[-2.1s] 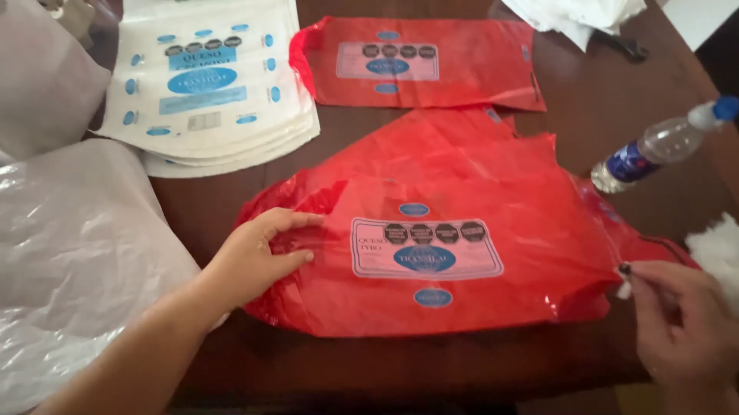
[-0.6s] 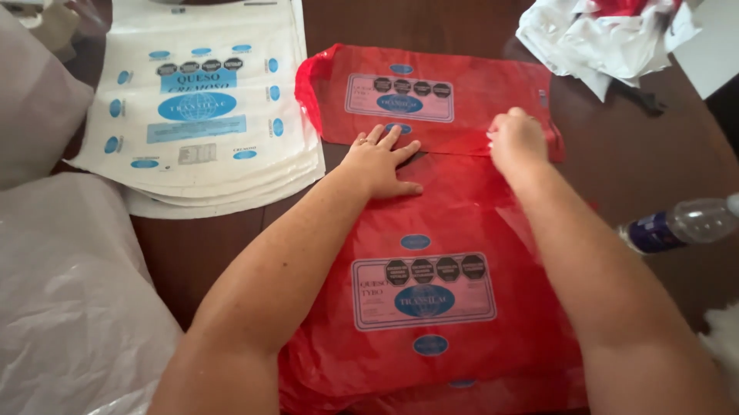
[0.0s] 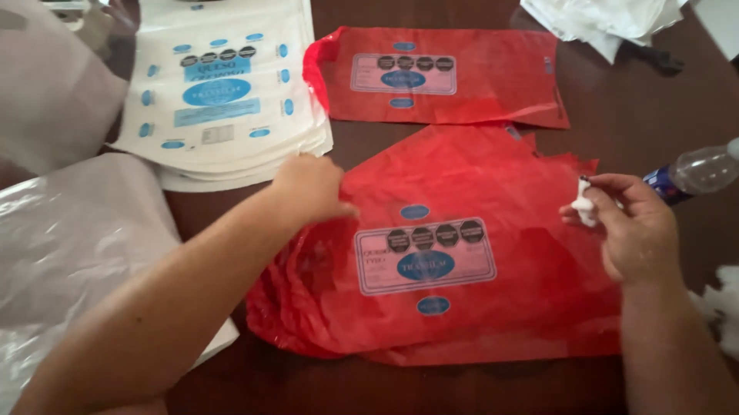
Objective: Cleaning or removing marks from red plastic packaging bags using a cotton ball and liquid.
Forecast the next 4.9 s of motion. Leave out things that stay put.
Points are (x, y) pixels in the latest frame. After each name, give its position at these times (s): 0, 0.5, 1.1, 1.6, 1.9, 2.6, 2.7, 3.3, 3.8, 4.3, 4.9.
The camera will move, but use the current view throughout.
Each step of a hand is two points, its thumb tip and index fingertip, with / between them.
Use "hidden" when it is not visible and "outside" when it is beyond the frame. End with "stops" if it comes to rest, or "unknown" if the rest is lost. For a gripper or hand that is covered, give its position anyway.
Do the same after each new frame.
red plastic cheese bag: (436, 256) (429, 249) (426, 247) (458, 145) (426, 115) (436, 85) (438, 84) (433, 90) stops
small cotton wad: (583, 203) (570, 213) (566, 215) (584, 207) (577, 208) (571, 213) (571, 213) (576, 211) (554, 226) hidden hidden
left hand: (362, 217)/(329, 191) (348, 223)/(330, 190) (337, 209)/(333, 200) (358, 67)/(357, 46) (364, 52)/(346, 7) (485, 121)/(469, 85) (491, 120)/(473, 83) (439, 141)/(439, 116) (423, 329)/(442, 297) (434, 351)/(456, 317) (435, 351)/(459, 317)
right hand: (589, 191)/(593, 183) (571, 205)/(570, 196) (568, 209)/(568, 203) (591, 204)/(594, 196) (580, 206)/(581, 201) (574, 209)/(575, 203) (575, 210)/(575, 203) (564, 210)/(569, 198) (546, 224)/(550, 214) (453, 303)/(444, 294) (483, 299)/(464, 285)

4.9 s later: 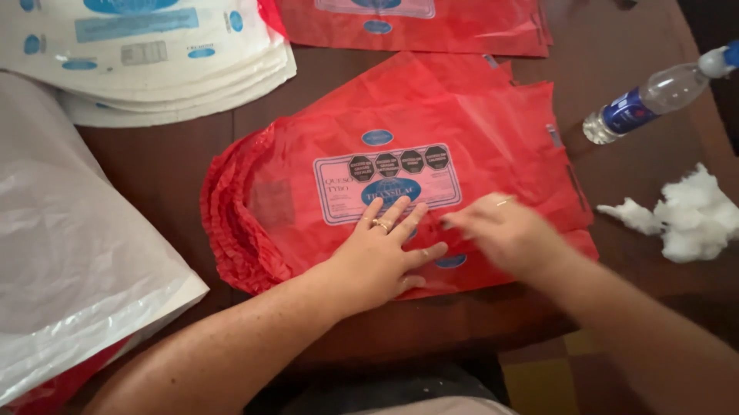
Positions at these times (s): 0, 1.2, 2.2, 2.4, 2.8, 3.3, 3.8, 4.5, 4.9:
small cotton wad: hidden hidden (484, 218) (457, 201) (418, 204) (420, 206) (421, 206) (423, 211) (425, 213)
left hand: (421, 285)/(444, 249) (423, 285)/(443, 249) (421, 285)/(443, 249) (426, 281)/(446, 234) (425, 215)/(407, 195) (415, 201)/(410, 197) (415, 210)/(407, 202) (426, 217)/(414, 191) (420, 207)/(413, 186)
right hand: (469, 228)/(449, 217) (480, 224)/(477, 219) (482, 215)/(474, 203) (465, 201)/(459, 182) (415, 206)/(414, 186) (427, 203)/(427, 193) (426, 204)/(428, 201) (426, 204)/(424, 203) (418, 209)/(419, 196)

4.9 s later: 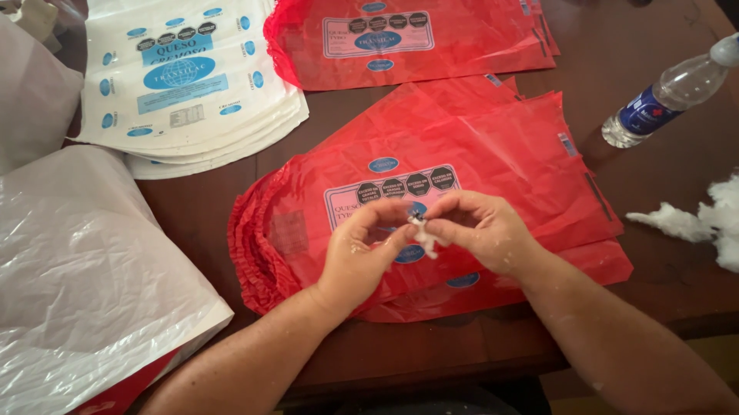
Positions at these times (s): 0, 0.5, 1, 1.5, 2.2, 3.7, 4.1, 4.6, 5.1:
red plastic cheese bag: (409, 201) (409, 201) (409, 201) (409, 201) (409, 201) (407, 206) (405, 201) (408, 202) (420, 224)
small cotton wad: (423, 232) (424, 232) (519, 200) hidden hidden (541, 233) (531, 261) (549, 237) (489, 263)
left hand: (416, 227)/(408, 207) (426, 238)/(415, 217) (425, 276)/(430, 261) (416, 291)/(430, 270) (419, 286)/(429, 269) (413, 274)/(412, 263) (414, 254)/(411, 256) (416, 262)/(411, 260) (430, 290)/(433, 287)
right hand: (417, 229)/(418, 217) (420, 231)/(418, 214) (515, 195)/(522, 178) (482, 238)/(480, 227) (467, 241)/(472, 235) (545, 234)/(544, 225) (537, 261)/(534, 251) (549, 236)/(548, 228) (479, 259)/(479, 248)

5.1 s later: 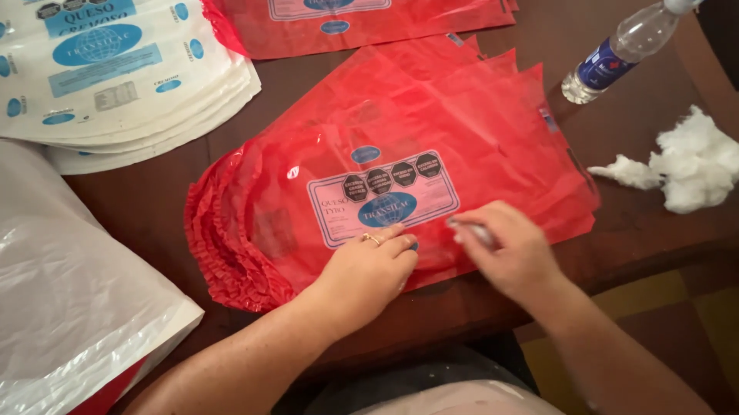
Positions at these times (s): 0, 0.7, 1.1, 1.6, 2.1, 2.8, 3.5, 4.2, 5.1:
red plastic cheese bag: (393, 198) (392, 197) (392, 197) (392, 197) (392, 197) (396, 192) (438, 160) outside outside
small cotton wad: (464, 231) (427, 237) hidden hidden hidden (516, 235) (555, 64) outside (423, 127)
left hand: (408, 263)/(410, 260) (403, 267)/(411, 257) (402, 262)/(412, 254) (409, 259)/(411, 253) (411, 260)/(411, 252) (409, 244)/(404, 243) (301, 229)/(312, 218) (264, 35)/(278, 0) (451, 167)/(420, 113)
right hand: (454, 228)/(453, 217) (430, 243)/(437, 240) (438, 242)/(443, 237) (462, 223)/(467, 218) (467, 224)/(466, 217) (522, 231)/(518, 226) (571, 48)/(569, 48) outside (428, 125)/(431, 108)

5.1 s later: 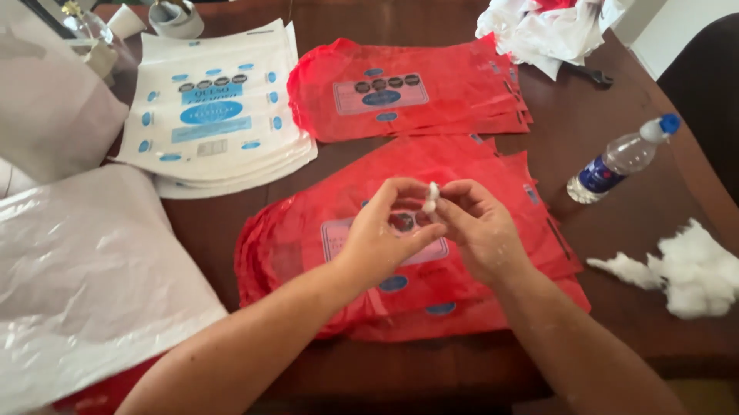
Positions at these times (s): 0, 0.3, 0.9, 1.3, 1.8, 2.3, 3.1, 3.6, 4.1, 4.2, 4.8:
small cotton wad: (431, 199) (411, 223) (401, 239) (397, 240) (392, 242) (394, 241) (400, 246) (387, 242) (382, 235) (381, 235) (381, 246)
clear bottle with blue cap: (617, 163) (617, 163) (617, 163) (617, 163) (617, 163) (617, 163) (617, 163) (617, 163) (566, 166) (527, 191) (446, 235)
left hand: (448, 233)/(429, 189) (405, 225)/(399, 216) (399, 239)/(394, 224) (401, 251)/(395, 235) (391, 240)/(394, 240) (387, 239)/(382, 237) (393, 241)/(390, 234) (390, 244)/(389, 233) (380, 235)/(385, 224) (379, 235)/(385, 226) (385, 240)/(387, 239)
right hand: (436, 199)/(440, 187) (421, 218)/(424, 209) (401, 242)/(406, 226) (397, 248)/(403, 214) (401, 254)/(411, 203) (402, 244)/(408, 240) (404, 243)/(409, 234) (567, 162)/(617, 156) (531, 185)/(564, 156) (502, 220)/(514, 183) (435, 251)/(431, 208)

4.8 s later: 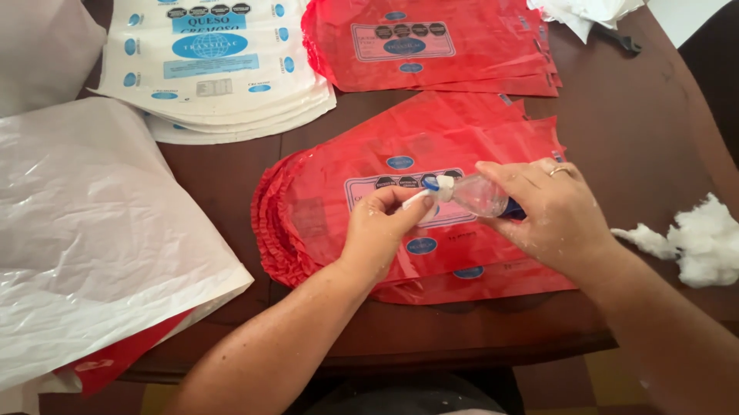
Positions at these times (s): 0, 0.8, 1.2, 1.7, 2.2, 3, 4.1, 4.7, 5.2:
small cotton wad: (423, 205) (422, 208) (423, 204) (433, 201) (436, 208) (465, 230) hidden hidden hidden
clear bottle with blue cap: (491, 197) (486, 186) (490, 193) (606, 154) (675, 148) (667, 146) stops
left hand: (429, 199)/(428, 198) (427, 201)/(423, 201) (427, 197)/(427, 194) (430, 198)/(434, 195) (434, 208)/(434, 198) (461, 242)/(451, 229) (433, 269)/(432, 213) stops
right hand: (480, 213)/(483, 166) (506, 204)/(475, 156) (479, 214)/(478, 161) (584, 160)/(613, 135) (647, 142)/(703, 136) (463, 236)/(467, 221) (461, 245)/(442, 236) (478, 246)/(460, 234) (492, 241)/(475, 231)

